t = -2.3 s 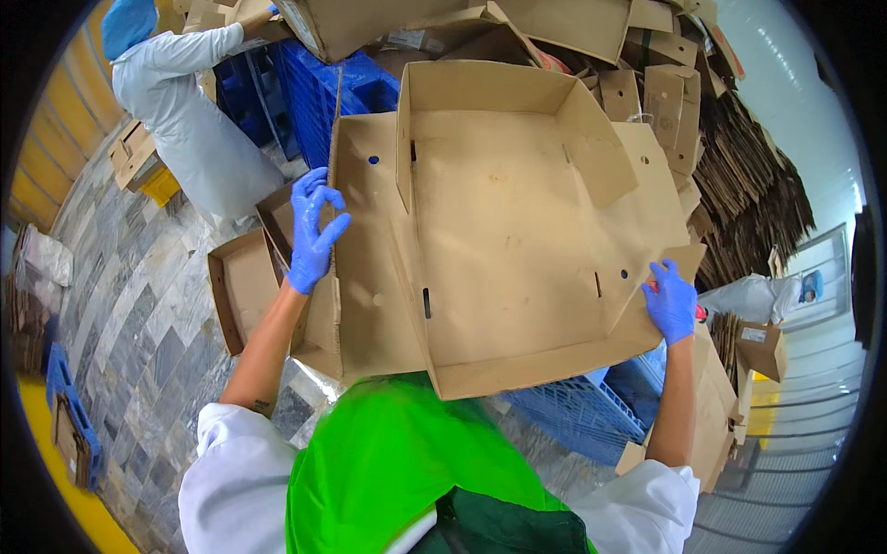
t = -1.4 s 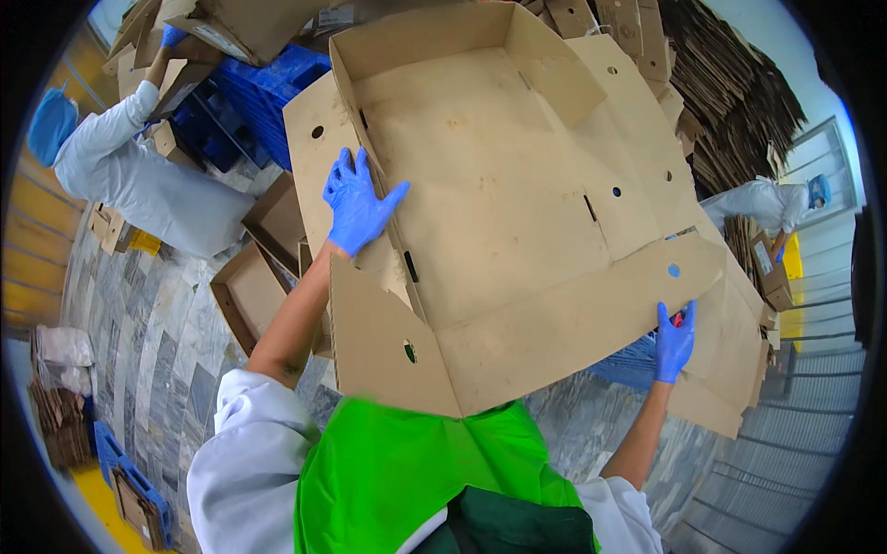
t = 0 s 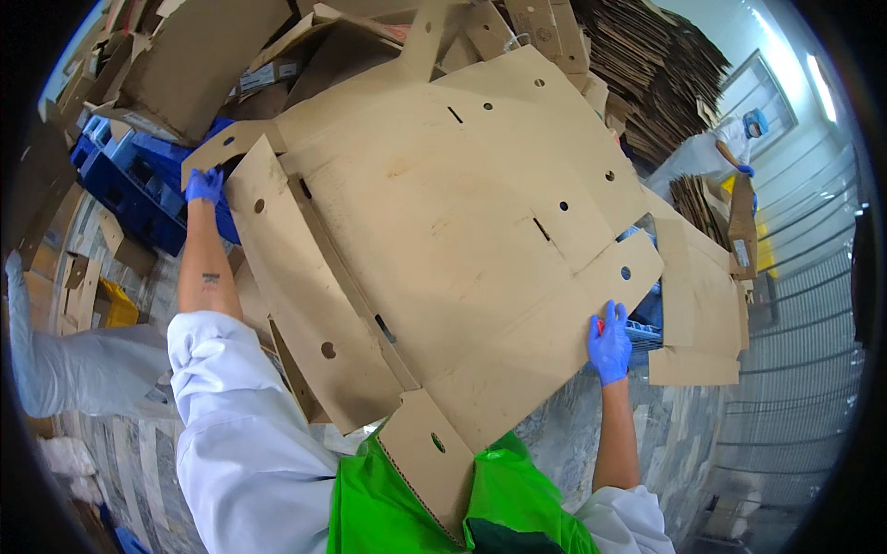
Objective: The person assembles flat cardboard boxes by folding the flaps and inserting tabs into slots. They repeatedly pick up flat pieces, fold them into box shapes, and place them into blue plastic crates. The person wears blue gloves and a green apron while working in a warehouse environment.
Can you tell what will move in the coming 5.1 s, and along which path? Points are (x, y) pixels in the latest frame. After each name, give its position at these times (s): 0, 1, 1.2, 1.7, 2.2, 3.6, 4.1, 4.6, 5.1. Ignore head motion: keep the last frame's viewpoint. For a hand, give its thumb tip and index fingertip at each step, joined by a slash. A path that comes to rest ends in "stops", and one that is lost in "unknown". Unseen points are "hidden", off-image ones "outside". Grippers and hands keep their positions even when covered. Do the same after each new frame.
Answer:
brown cardboard box with white label: (437, 235) (435, 241) (438, 240) (432, 240) (451, 259) (442, 252) (433, 249) (414, 240) (401, 225)
red utility knife: (600, 327) (613, 270) (626, 289) (624, 243) (610, 241) (569, 298) (581, 295) (572, 257) (523, 206)
left hand: (193, 166)/(204, 161) (349, 260)/(319, 221) (368, 320)/(336, 266) (353, 401)/(333, 369) (331, 380)/(310, 366) (338, 409)/(291, 385) (296, 377)/(260, 339) (320, 456)/(301, 428) (372, 415)/(381, 393)
right hand: (596, 320)/(614, 304) (605, 272)/(613, 269) (618, 244)/(614, 252) (649, 212)/(635, 219) (598, 241)/(591, 246) (575, 316)/(558, 304) (584, 325)/(565, 307) (568, 291)/(562, 273) (502, 245)/(500, 217)

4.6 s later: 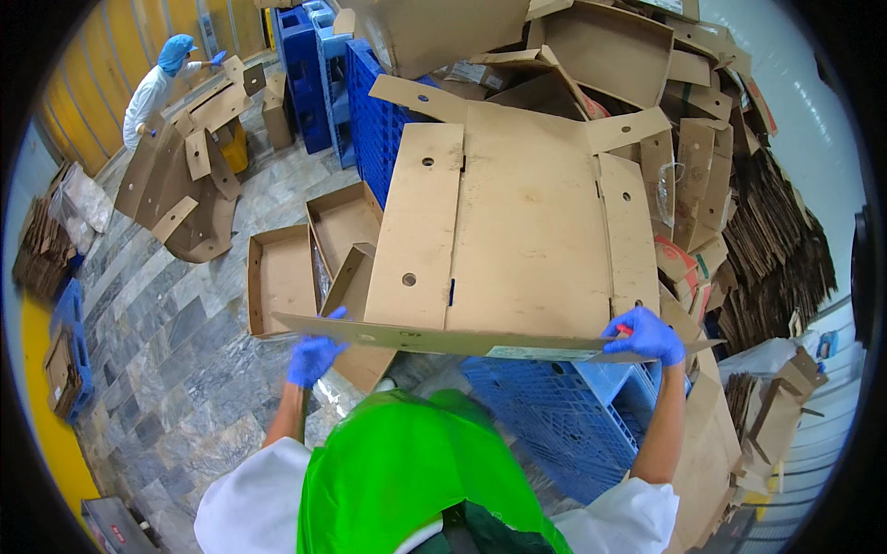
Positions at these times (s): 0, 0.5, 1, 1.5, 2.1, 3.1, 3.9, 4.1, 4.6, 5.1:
brown cardboard box with white label: (527, 235) (518, 232) (516, 219) (507, 223) (506, 253) (488, 253) (662, 265) (737, 330) (747, 462) (717, 476)
red utility knife: (624, 330) (609, 283) (554, 144) (558, 118) (539, 204) (561, 155) (712, 369) (734, 436) outside outside
left hand: (321, 340)/(327, 311) (388, 345)/(407, 340) (388, 344)/(389, 336) (370, 365)/(371, 360) (373, 349)/(376, 337) (427, 351)/(429, 348) (346, 106)/(351, 83) outside (817, 258)/(811, 238) (785, 407)/(791, 377)
right hand: (606, 354)/(609, 340) (576, 303)/(587, 283) (546, 146)/(552, 138) (522, 125)/(537, 111) (530, 206)/(537, 199) (526, 190)/(527, 167) unknown

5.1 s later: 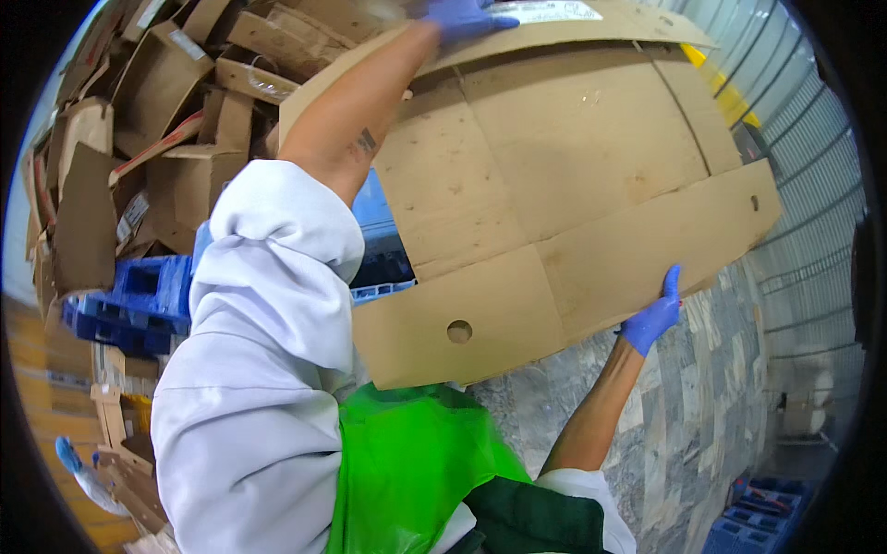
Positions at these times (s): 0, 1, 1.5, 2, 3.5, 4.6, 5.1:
brown cardboard box with white label: (554, 173) (536, 210) (551, 207) stops
red utility knife: (695, 285) (634, 325) (625, 326) (637, 317) (650, 322) (615, 322) (613, 324)
left hand: (511, 15)/outside (474, 117)/(456, 108) (479, 114)/(456, 97) (483, 118)/(462, 104) (480, 99)/(462, 89) (416, 280)/(417, 279) (421, 281)/(419, 276)
right hand: (675, 265)/(668, 256) (636, 305)/(623, 319) (629, 308)/(616, 325) (639, 301)/(628, 319) (645, 302)/(637, 317) (626, 286)/(626, 297) (631, 286)/(630, 301)

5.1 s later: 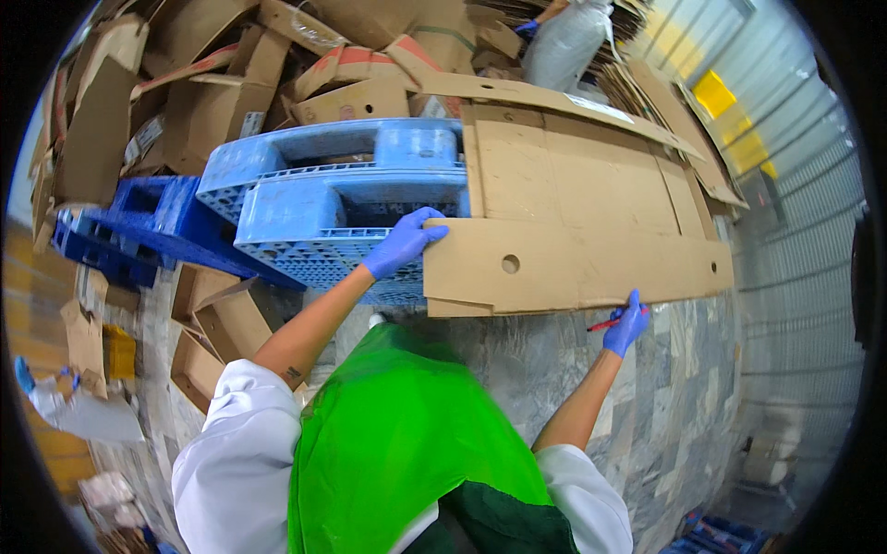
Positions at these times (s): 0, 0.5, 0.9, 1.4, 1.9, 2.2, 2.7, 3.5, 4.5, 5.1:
brown cardboard box with white label: (582, 194) (559, 156) stops
brown cardboard tray box: (187, 30) (187, 30) (187, 30) (187, 30) (219, 121) (231, 129) (231, 99) (225, 85) (236, 31) (303, 145)
red utility knife: (613, 321) (691, 338) (351, 195) (265, 163) (267, 82) (256, 72) (207, 35) (173, 33) hidden (369, 85)
left hand: (446, 229)/(443, 227) (286, 225)/(293, 221) (199, 239)/(206, 234) (129, 303)/(129, 301) (290, 446)/(301, 454) (264, 424)/(272, 432) (280, 438)/(291, 446) (250, 411)/(259, 420) (256, 396)/(264, 405) (181, 290)/(184, 285)
right hand: (637, 289)/(633, 303) (691, 313)/(691, 313) (343, 180)/(340, 165) (258, 160)/(256, 152) (246, 94)/(259, 80) (241, 84)/(247, 78) (192, 51)/(194, 49) (158, 53)/(162, 51) outside (356, 99)/(377, 87)

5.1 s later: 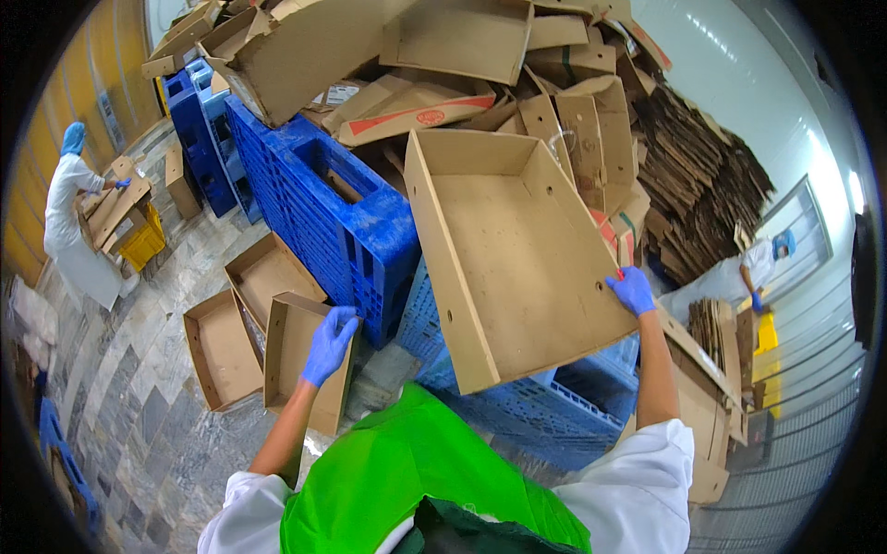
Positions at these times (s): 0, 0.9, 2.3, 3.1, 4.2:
brown cardboard tray box: (520, 263) (497, 263) (507, 271) (538, 276) (518, 258)
red utility knife: (619, 276) (618, 314) (602, 283) (608, 267) (474, 234)
left hand: (356, 321)/(353, 312) (395, 239)/(377, 192) (384, 251)/(381, 215) (457, 250)/(436, 236) (428, 226)/(415, 217)
right hand: (607, 281)/(620, 279) (583, 284)/(585, 292) (590, 281)/(597, 290) (601, 269)/(610, 269) (454, 221)/(462, 211)

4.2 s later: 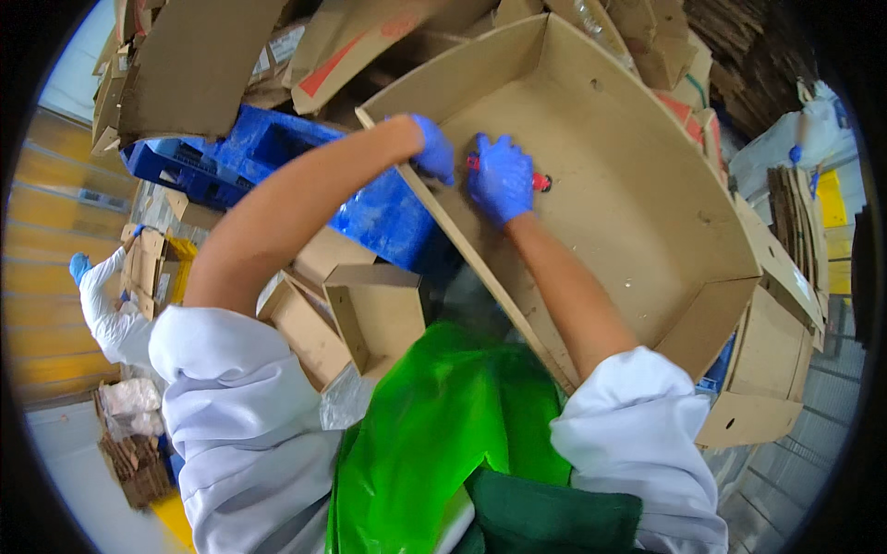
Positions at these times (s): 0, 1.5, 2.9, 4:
brown cardboard tray box: (582, 208) (569, 228) (583, 184) (551, 237)
red utility knife: (513, 173) (516, 169) hidden (736, 258)
left hand: (448, 183)/(427, 171) (409, 207)/(414, 195) (403, 47)/(378, 14) (304, 304)/(312, 281)
right hand: (481, 164)/(486, 146) (482, 158)/(480, 146) (545, 160)/(555, 163) (717, 268)/(739, 264)

